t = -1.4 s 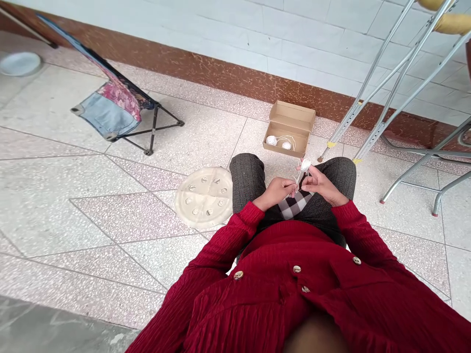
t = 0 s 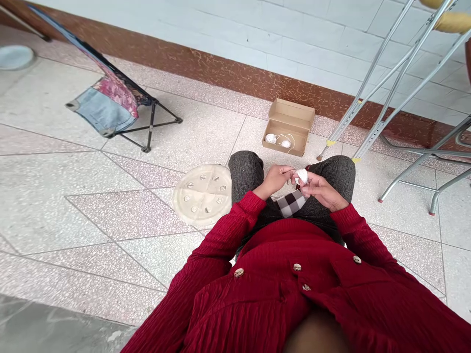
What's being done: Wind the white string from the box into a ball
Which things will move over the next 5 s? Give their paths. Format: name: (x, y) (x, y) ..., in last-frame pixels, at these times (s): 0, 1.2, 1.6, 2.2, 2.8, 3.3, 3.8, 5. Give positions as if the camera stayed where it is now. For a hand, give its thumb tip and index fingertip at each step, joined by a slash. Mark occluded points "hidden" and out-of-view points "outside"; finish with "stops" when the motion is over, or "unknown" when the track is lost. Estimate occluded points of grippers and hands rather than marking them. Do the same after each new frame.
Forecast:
left hand: (298, 171)/(296, 180) (298, 169)/(300, 179) (300, 172)/(301, 178) (294, 166)/(297, 169) (295, 169)/(297, 175) (293, 166)/(289, 177) (290, 178)/(289, 183) (291, 182)/(289, 189)
right hand: (302, 189)/(294, 177) (301, 174)/(300, 177) (298, 175)/(299, 175) (308, 167)/(299, 165) (298, 172)/(298, 169) (300, 172)/(301, 170) (298, 170)/(296, 171) (297, 177)/(296, 180)

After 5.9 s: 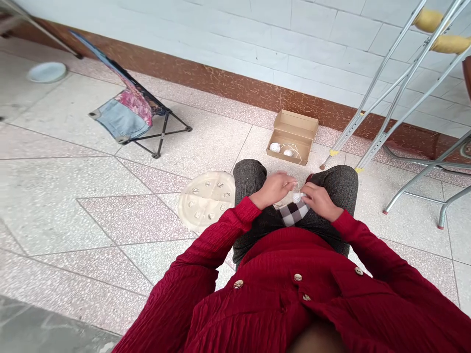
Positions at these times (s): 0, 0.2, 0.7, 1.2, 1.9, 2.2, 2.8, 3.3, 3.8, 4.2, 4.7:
white string ball: (298, 197) (303, 187) (296, 195) (297, 197) (298, 182) (300, 181) (303, 183) (313, 169) (299, 191) (305, 182) (319, 169)
left hand: (297, 185)/(292, 193) (299, 185)/(294, 195) (297, 184)/(292, 194) (298, 187)/(292, 195) (297, 174)/(296, 180) (298, 173)/(296, 183) (296, 179)/(295, 189) (298, 194)/(295, 202) (296, 184)/(294, 192) (299, 194)/(296, 201) (304, 196)/(300, 206)
right hand: (304, 194)/(301, 196) (307, 189)/(306, 188) (301, 194)/(300, 195) (302, 195)/(302, 195) (303, 184)/(303, 184) (301, 182)/(304, 181) (306, 184)/(304, 181) (311, 174)/(315, 170) (301, 194)/(303, 189) (307, 184)/(306, 182) (318, 174)/(323, 170)

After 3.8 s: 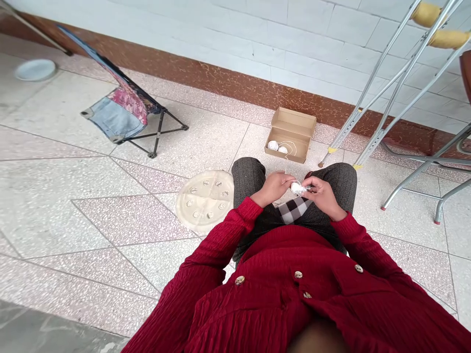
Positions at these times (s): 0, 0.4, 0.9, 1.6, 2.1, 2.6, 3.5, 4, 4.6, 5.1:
white string ball: (297, 188) (304, 180) (317, 166) (304, 199) (291, 193) (285, 155) (287, 161) (286, 195) (295, 154) (287, 180)
left hand: (294, 181)/(292, 190) (298, 191)/(295, 199) (303, 194)/(299, 203) (297, 191)/(297, 201) (288, 197)/(289, 206) (284, 176)/(280, 187) (288, 178)/(285, 191) (286, 181)/(289, 189) (289, 185)/(283, 197) (286, 168)/(285, 178)
right hand: (300, 192)/(302, 187) (306, 182)/(304, 180) (317, 171)/(321, 167) (309, 204)/(310, 196) (294, 196)/(292, 189) (289, 158)/(287, 153) (287, 163)/(292, 160) (287, 197)/(290, 193) (297, 160)/(295, 152) (291, 183)/(289, 178)

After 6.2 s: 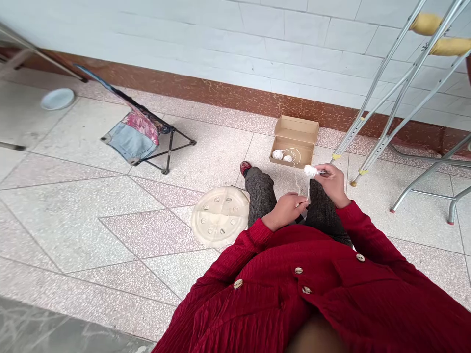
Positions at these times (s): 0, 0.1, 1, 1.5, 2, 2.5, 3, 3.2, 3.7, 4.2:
white string ball: (311, 172) (305, 188) (299, 195) (300, 186) (298, 192) (305, 181) (296, 195) (303, 187) (301, 195) (308, 180)
left hand: (309, 202)/(303, 212) (303, 196)/(300, 204) (296, 187)/(295, 196) (298, 192)/(296, 200) (299, 182)/(297, 191) (300, 200)/(296, 209) (298, 184)/(296, 190) (298, 186)/(295, 196) (300, 194)/(296, 200) (300, 196)/(294, 207)
right hand: (313, 176)/(312, 172) (309, 188)/(304, 186) (301, 200)/(301, 194) (304, 187)/(303, 184) (300, 197)/(301, 184) (305, 185)/(306, 180) (297, 202)/(299, 194) (302, 195)/(305, 186) (302, 199)/(299, 195) (308, 185)/(312, 181)

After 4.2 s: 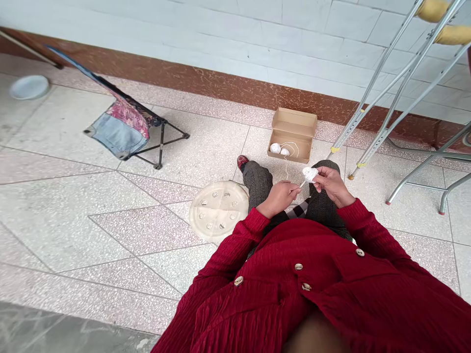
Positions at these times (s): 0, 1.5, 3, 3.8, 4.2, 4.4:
white string ball: (310, 174) (301, 173) (309, 167) (301, 180) (303, 174) (295, 186)
left hand: (300, 189)/(295, 200) (304, 195)/(300, 203) (301, 192)/(295, 202) (294, 183)/(294, 190) (297, 195)/(293, 200) (295, 178)/(292, 184)
right hand: (309, 178)/(313, 175) (304, 179)/(305, 172) (307, 174)/(311, 167) (300, 189)/(299, 171) (302, 180)/(303, 169) (296, 192)/(295, 180)

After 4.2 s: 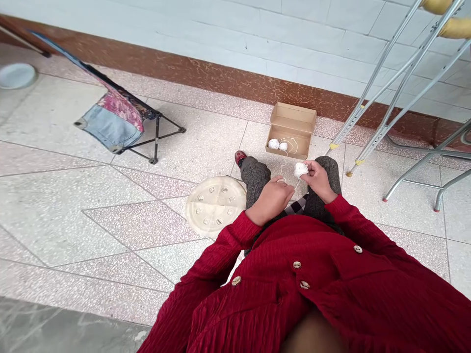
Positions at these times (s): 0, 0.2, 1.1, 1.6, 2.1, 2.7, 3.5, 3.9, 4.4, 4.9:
white string ball: (301, 171) (293, 182) (295, 186) (294, 183) (308, 165) (306, 178) (294, 195) (311, 166) (298, 191) (299, 180)
left hand: (294, 191)/(290, 197) (293, 175)/(290, 180) (292, 179)/(291, 185) (291, 183)/(292, 190) (293, 195)/(287, 206) (299, 184)/(295, 194) (295, 186)/(292, 191) (301, 190)/(296, 200) (294, 179)/(291, 188) (293, 185)/(292, 191)
right hand: (300, 177)/(301, 166) (293, 189)/(293, 176) (297, 192)/(296, 180) (294, 191)/(296, 175) (305, 174)/(309, 162) (305, 186)/(305, 176) (298, 201)/(297, 190) (312, 172)/(316, 165) (301, 200)/(298, 188) (300, 187)/(301, 177)

